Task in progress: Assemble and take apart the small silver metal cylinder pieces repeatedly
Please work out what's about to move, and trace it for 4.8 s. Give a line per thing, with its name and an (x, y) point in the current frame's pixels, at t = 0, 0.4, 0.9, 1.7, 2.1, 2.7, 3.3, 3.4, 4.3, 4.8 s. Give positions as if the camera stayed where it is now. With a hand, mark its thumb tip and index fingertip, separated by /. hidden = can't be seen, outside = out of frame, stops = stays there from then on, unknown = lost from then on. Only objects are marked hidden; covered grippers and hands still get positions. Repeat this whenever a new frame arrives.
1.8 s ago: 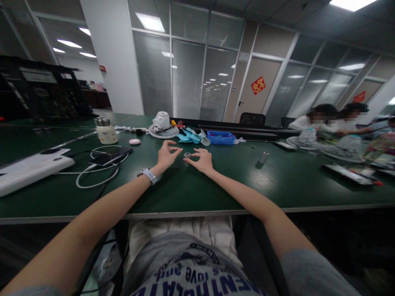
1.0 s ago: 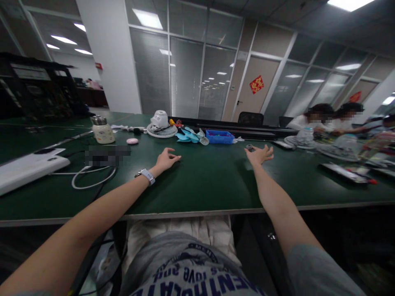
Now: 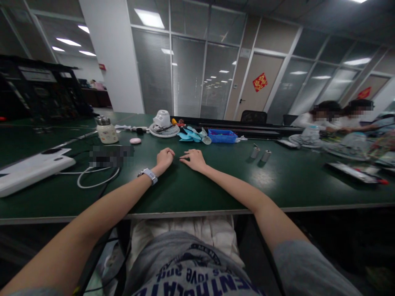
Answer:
small silver metal cylinder: (265, 156) (265, 156) hidden hidden hidden (255, 142) (195, 155) (195, 156) (258, 142) (262, 149)
tiny dark metal screw: (180, 160) (241, 140) (255, 146) hidden hidden hidden hidden hidden hidden (182, 161)
left hand: (169, 154)/(174, 155) (171, 156)/(177, 159) (172, 157)/(178, 159) (173, 158)/(178, 160) (173, 157)/(178, 160) (173, 158)/(178, 160) (191, 153)/(189, 147) (192, 153)/(190, 147) (184, 160)/(180, 153) (179, 151)/(176, 151)
right hand: (180, 160)/(180, 158) (238, 139)/(237, 139) (259, 147)/(260, 147) (258, 147)/(260, 147) (258, 152)/(268, 146) (249, 145)/(260, 133) (189, 159)/(192, 143) (188, 160)/(190, 144) (254, 143)/(263, 134) (256, 146)/(268, 137)

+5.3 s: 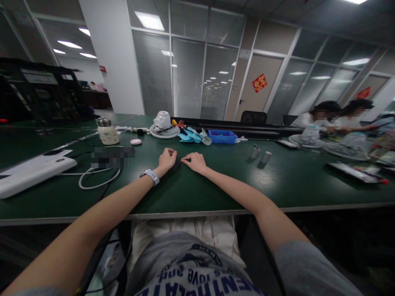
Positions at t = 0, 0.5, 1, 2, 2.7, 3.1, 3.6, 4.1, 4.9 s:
small silver metal cylinder: (255, 152) (255, 152) (255, 152) (255, 150) (196, 155) (194, 154) (233, 142) (255, 149) (255, 152)
tiny dark metal screw: (181, 160) (255, 145) (266, 152) hidden hidden hidden hidden hidden (187, 160)
left hand: (175, 152)/(174, 152) (175, 153)/(174, 152) (175, 153)/(174, 152) (176, 154)/(175, 152) (193, 153)/(190, 146) (188, 150)/(183, 143) (186, 160)/(183, 155) (186, 156)/(182, 154) (177, 152)/(176, 152)
right hand: (181, 161)/(181, 160) (261, 142)/(261, 142) (271, 151)/(271, 153) (251, 149)/(257, 150) (191, 158)/(192, 153) (190, 157)/(193, 153) (229, 143)/(233, 140) (253, 151)/(262, 150) (189, 157)/(189, 158)

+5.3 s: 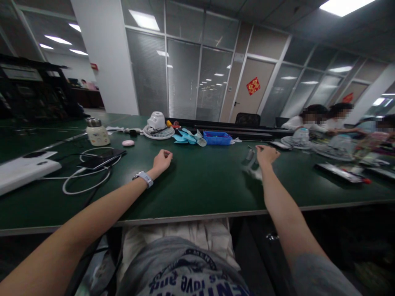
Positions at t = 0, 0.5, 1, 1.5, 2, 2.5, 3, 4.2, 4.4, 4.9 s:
small silver metal cylinder: hidden hidden hidden hidden hidden hidden (260, 157) (186, 157) (183, 157) (250, 139)
tiny dark metal screw: (256, 146) (249, 147) (250, 147) (249, 147) hidden hidden hidden hidden hidden (176, 161)
left hand: (171, 154)/(170, 154) (171, 154)/(170, 154) (171, 155)/(171, 154) (172, 156)/(171, 155) (171, 157)/(171, 155) (171, 157)/(171, 155) (172, 158)/(172, 155) (183, 150)/(178, 145) (178, 153)/(172, 148) (177, 156)/(173, 154)
right hand: (258, 145)/(258, 146) (254, 149)/(254, 149) (254, 149)/(254, 150) (252, 150)/(254, 150) (250, 153)/(254, 147) (250, 153)/(253, 149) (256, 158)/(266, 150) (179, 163)/(183, 149) (178, 163)/(182, 149) (244, 141)/(253, 134)

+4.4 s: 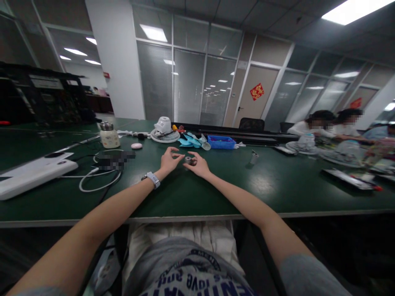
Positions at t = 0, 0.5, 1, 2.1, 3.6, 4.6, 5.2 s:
small silver metal cylinder: (254, 158) (254, 158) (254, 158) (254, 158) (256, 157) (192, 160) (191, 159)
small silver metal cylinder: (189, 160) (254, 143) hidden (262, 162) stops
tiny dark metal screw: hidden (182, 164) (182, 164) (265, 149) hidden hidden hidden
left hand: (184, 156)/(179, 151) (183, 158)/(179, 157) (179, 158)/(178, 158) (178, 157)/(176, 157) (178, 159)/(177, 158) (191, 155)/(187, 151) (185, 163)/(183, 161)
right hand: (184, 165)/(188, 152) (248, 145)/(257, 139) (258, 156)/(271, 151) (266, 150)/(266, 150) (253, 155)/(259, 156) (188, 165)/(190, 159) (190, 163)/(191, 157)

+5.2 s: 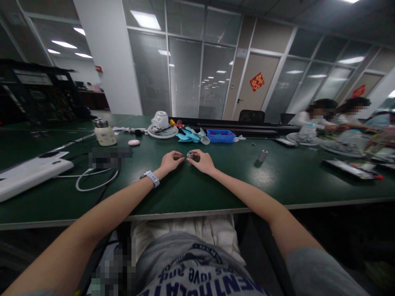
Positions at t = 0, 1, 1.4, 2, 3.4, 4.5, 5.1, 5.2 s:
small silver metal cylinder: (190, 155) (253, 151) stops
small silver metal cylinder: (263, 155) (263, 155) (263, 155) (263, 155) hidden hidden (195, 155) (195, 157)
tiny dark metal screw: hidden hidden (180, 164) (235, 139) (252, 144) hidden hidden hidden
left hand: (184, 159)/(182, 157) (178, 155)/(178, 155) (178, 155)/(177, 154) (179, 156)/(178, 155) (178, 158)/(178, 155) (180, 157)/(179, 155) (192, 153)/(189, 148) (193, 153)/(191, 148)
right hand: (189, 159)/(190, 152) (229, 145)/(231, 139) (182, 168)/(178, 163) (236, 142)/(233, 139) (255, 146)/(253, 144) (238, 149)/(246, 138) (189, 161)/(191, 147) (189, 162)/(191, 149)

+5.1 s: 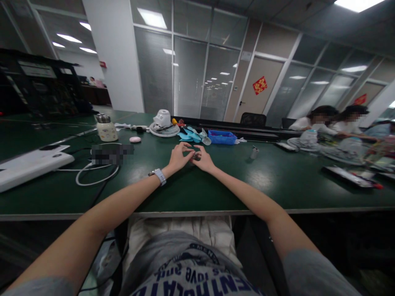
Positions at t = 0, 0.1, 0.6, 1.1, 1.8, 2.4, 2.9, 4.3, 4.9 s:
small silver metal cylinder: (254, 153) (254, 153) (254, 153) (254, 153) (254, 153) (254, 153) (254, 153) (226, 147) (196, 155)
small silver metal cylinder: (196, 155) (196, 157) (194, 155) (256, 144) (266, 159) stops
tiny dark metal screw: hidden hidden hidden (184, 162) (184, 162) (200, 151) (268, 150) hidden hidden
left hand: (193, 153)/(191, 148) (194, 153)/(192, 148) (186, 159)/(182, 153) (180, 153)/(180, 152) (172, 154)/(177, 150) (172, 154)/(178, 152) (173, 156)/(178, 154) (176, 157)/(181, 155) (192, 152)/(188, 144)
right hand: (189, 161)/(193, 147) (189, 162)/(192, 149) (188, 161)/(190, 153) (251, 145)/(256, 140) (228, 144)/(229, 137) (206, 153)/(201, 151) (271, 152)/(270, 148) (222, 147)/(225, 146) (189, 158)/(193, 156)

